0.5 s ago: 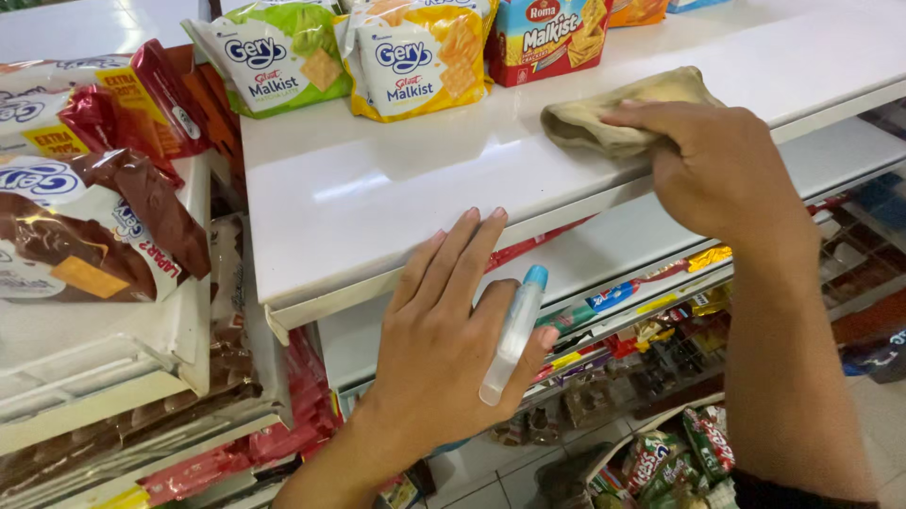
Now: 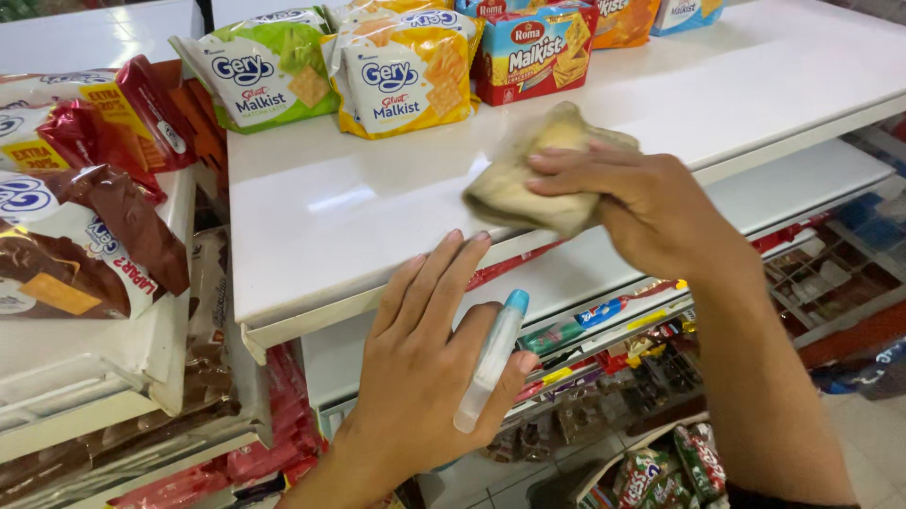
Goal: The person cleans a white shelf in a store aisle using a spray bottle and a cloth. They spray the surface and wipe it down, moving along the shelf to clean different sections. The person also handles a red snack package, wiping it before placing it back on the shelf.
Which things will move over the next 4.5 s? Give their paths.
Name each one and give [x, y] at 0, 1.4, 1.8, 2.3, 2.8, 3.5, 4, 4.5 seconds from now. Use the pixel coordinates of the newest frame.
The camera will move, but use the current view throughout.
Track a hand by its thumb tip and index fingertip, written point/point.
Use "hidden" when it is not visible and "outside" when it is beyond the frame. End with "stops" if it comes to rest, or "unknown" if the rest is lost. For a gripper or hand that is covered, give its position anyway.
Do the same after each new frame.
folded beige cloth: [545, 173] [562, 152] [661, 111] [663, 119] [783, 89] [815, 85] [734, 119] [732, 126]
blue translucent spray bottle: [487, 370] [515, 326] [587, 294] [633, 268] [613, 305] [593, 284] [682, 259] [702, 264]
left hand: [528, 358]/[496, 310] [555, 305]/[519, 265] [625, 283]/[575, 243] [677, 254]/[638, 220] [728, 175]/[680, 185] [687, 160]/[649, 163] [725, 251]/[686, 211] [742, 256]/[705, 216]
right hand: [597, 188]/[539, 173] [576, 183]/[535, 157] [724, 122]/[661, 106] [710, 150]/[653, 125] [841, 104]/[800, 78] [851, 88]/[834, 66] [790, 137]/[733, 122] [799, 148]/[736, 132]

